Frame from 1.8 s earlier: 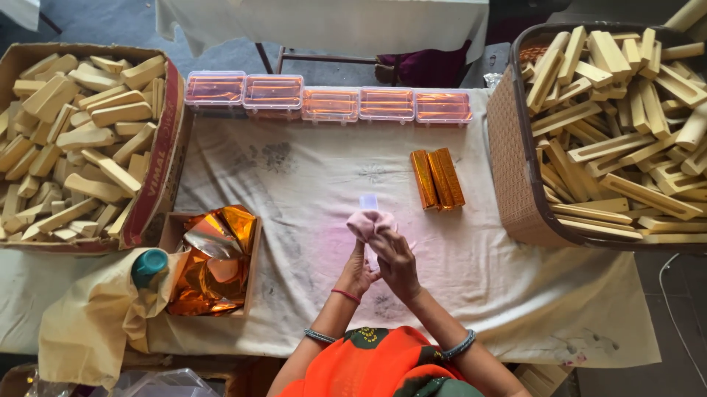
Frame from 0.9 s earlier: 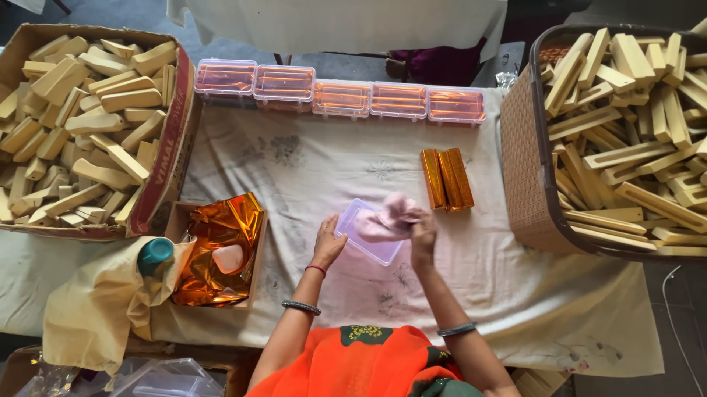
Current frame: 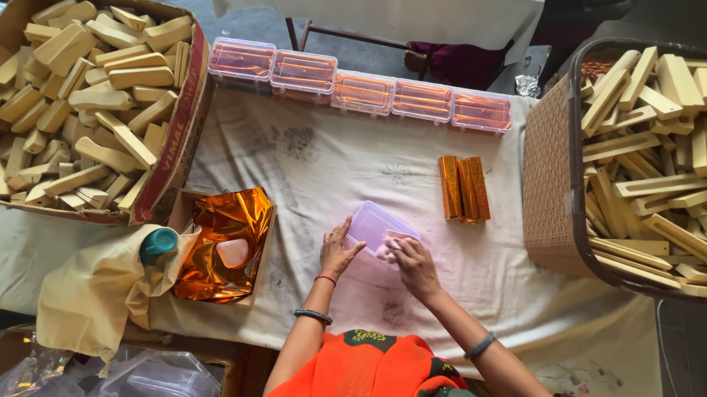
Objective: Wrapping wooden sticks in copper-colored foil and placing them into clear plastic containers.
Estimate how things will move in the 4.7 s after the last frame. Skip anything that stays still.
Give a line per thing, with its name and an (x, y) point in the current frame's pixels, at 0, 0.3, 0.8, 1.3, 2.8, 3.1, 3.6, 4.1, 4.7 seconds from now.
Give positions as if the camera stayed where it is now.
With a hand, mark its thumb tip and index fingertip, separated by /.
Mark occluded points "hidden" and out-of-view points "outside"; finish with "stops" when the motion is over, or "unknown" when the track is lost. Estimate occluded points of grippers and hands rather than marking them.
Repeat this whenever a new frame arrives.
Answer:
clear plastic hinged container: (382, 233) (382, 233) (383, 231) (388, 235) (385, 248) (388, 253) (392, 248) stops
pink wiping cloth: (392, 245) (380, 216) (392, 252) (478, 279) (467, 270) (470, 269) (421, 226) (407, 222) (427, 223)
left hand: (366, 246)/(351, 214) (368, 249)/(354, 215) (367, 248)/(351, 213) (357, 257)/(346, 220) (359, 222)/(371, 220) (364, 231)/(375, 225) (379, 239)/(393, 233) stops
right hand: (396, 253)/(387, 240) (387, 224)/(380, 207) (399, 258)/(387, 248) (403, 276)/(417, 233) (467, 260)/(489, 240) (444, 273)/(465, 253) (411, 232)/(409, 223) (398, 227)/(399, 218) (420, 234)/(417, 228)

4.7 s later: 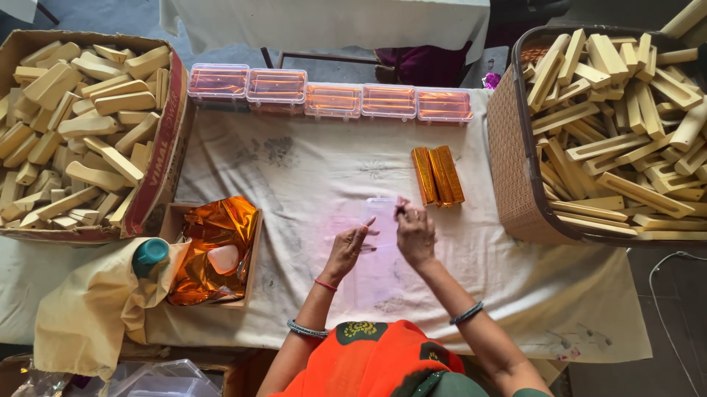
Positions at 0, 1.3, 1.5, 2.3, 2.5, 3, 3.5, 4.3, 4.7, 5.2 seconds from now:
clear plastic hinged container: (377, 239) (362, 211) (362, 209) (373, 213) (380, 212) (375, 209) (357, 207) (361, 203) (360, 201) (370, 214)
pink wiping cloth: (403, 207) (383, 208) (380, 219) (382, 230) (382, 233) (372, 231) (361, 230) (369, 232) (380, 226) (366, 244)
left hand: (364, 226)/(375, 222) (352, 218)/(358, 215) (350, 219)/(361, 215) (360, 213)/(362, 224) (373, 214)/(370, 237) (364, 216)/(366, 225) (335, 216)/(352, 210) (349, 212)/(358, 214) (346, 214)/(361, 213) (355, 209)/(361, 216)
right hand: (400, 222)/(398, 217) (372, 225)/(373, 217) (373, 232)/(378, 223) (361, 265)/(353, 266) (380, 246)/(375, 244) (358, 268)/(352, 255) (357, 240)/(358, 224) (371, 233)/(372, 218) (382, 231)/(378, 212) (368, 257)/(362, 249)

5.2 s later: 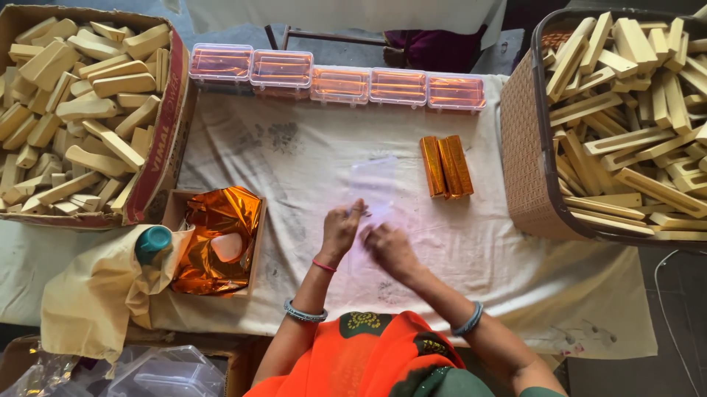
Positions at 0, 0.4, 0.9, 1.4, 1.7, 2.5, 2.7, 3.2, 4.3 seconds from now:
clear plastic hinged container: (373, 204) (380, 199) (362, 200) (349, 211) (351, 212) (379, 221) (385, 219) (374, 224) (359, 206)
pink wiping cloth: (369, 235) (380, 225) (381, 258) (387, 240) (402, 215) (417, 203) (384, 238) (430, 208) (399, 240)
left hand: (359, 198)/(364, 206) (372, 206)/(371, 215) (336, 202)/(349, 202) (316, 218)/(337, 212) (322, 217)/(343, 213) (344, 211)/(362, 213) (353, 209)/(368, 210) (344, 213)/(359, 215) (354, 227)/(363, 224)
right hand: (371, 248)/(365, 239) (384, 243)/(378, 232) (385, 261)/(376, 256) (379, 243)/(387, 222) (390, 226)/(402, 208) (435, 196)/(404, 206) (395, 216)/(370, 215) (425, 212)/(416, 200) (406, 243)/(399, 234)

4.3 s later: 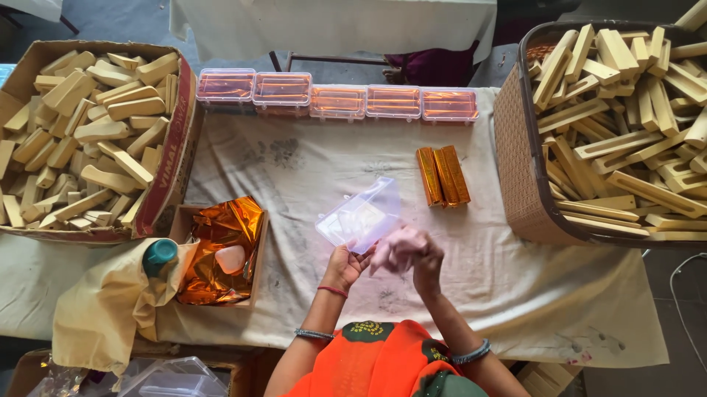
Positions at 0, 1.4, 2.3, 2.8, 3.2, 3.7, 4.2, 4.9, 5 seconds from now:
clear plastic hinged container: (360, 218) (386, 238) (382, 234) (388, 234) (387, 230) (388, 233) (399, 239) (409, 244) (401, 248)
pink wiping cloth: (399, 249) (461, 257) (396, 216) (363, 228) (403, 239) (419, 219) (442, 236) (379, 238) (406, 218)
left hand: (355, 240)/(365, 236) (370, 268)/(359, 219) (377, 263)/(352, 223) (377, 262)/(354, 224) (378, 261)/(362, 221) (378, 259)/(356, 223) (381, 251)/(371, 230) (389, 260)/(386, 240) (386, 262)/(380, 241)
right hand: (405, 252)/(398, 244) (467, 248)/(471, 241) (391, 227)/(392, 213) (360, 239)/(361, 229) (405, 245)/(406, 237) (409, 222)/(425, 213) (435, 239)/(438, 234) (384, 241)/(381, 234) (407, 225)/(405, 223)

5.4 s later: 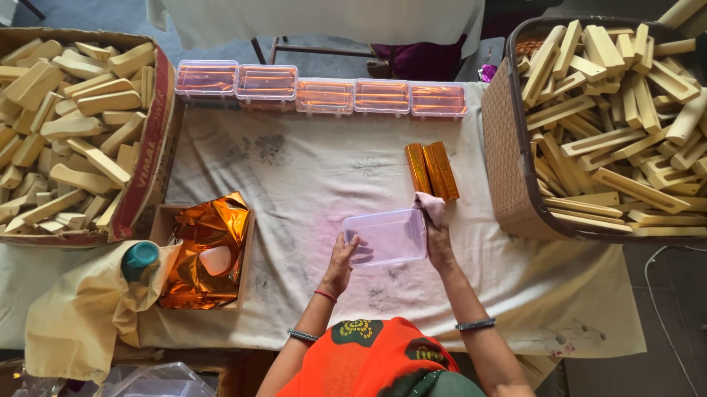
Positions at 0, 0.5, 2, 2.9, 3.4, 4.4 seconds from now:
clear plastic hinged container: (384, 237) (383, 235) (373, 226) (371, 216) (364, 224) (365, 236)
pink wiping cloth: (431, 207) (436, 225) (487, 239) (496, 248) stops
left hand: (358, 238)/(358, 235) (356, 239)/(352, 234) (363, 215)/(359, 207) (357, 248)/(339, 215) (358, 243)/(342, 215) (361, 245)/(352, 220)
right hand: (422, 212)/(418, 203) (427, 228)/(428, 220) (459, 259)/(477, 223) (380, 253)/(395, 206) (369, 253)/(383, 216) (382, 253)/(376, 239)

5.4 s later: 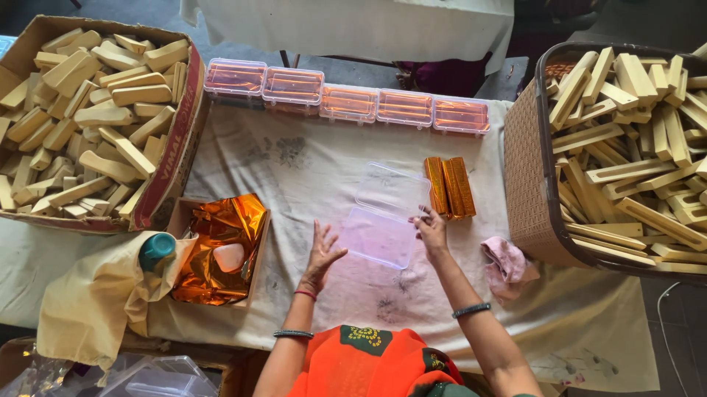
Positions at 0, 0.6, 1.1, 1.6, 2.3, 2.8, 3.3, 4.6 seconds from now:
clear plastic hinged container: (381, 226) (379, 208) stops
copper foil-wrapped stick: (436, 185) (436, 185) (436, 185) (436, 185) (432, 176) (382, 254) (372, 254) (380, 217)
left hand: (348, 254)/(325, 219) (360, 242)/(346, 216) (366, 248)/(351, 221) (363, 251)/(347, 223) (362, 250)/(347, 222) (356, 249)/(347, 223) (324, 207)/(346, 199) (359, 207)/(365, 205)
right hand: (413, 219)/(418, 207) (432, 208)/(436, 201) (439, 198)/(453, 196) (434, 200)/(449, 196) (432, 199)/(442, 192) (404, 254)/(388, 250) (395, 259)/(381, 247) (409, 216)/(400, 226)

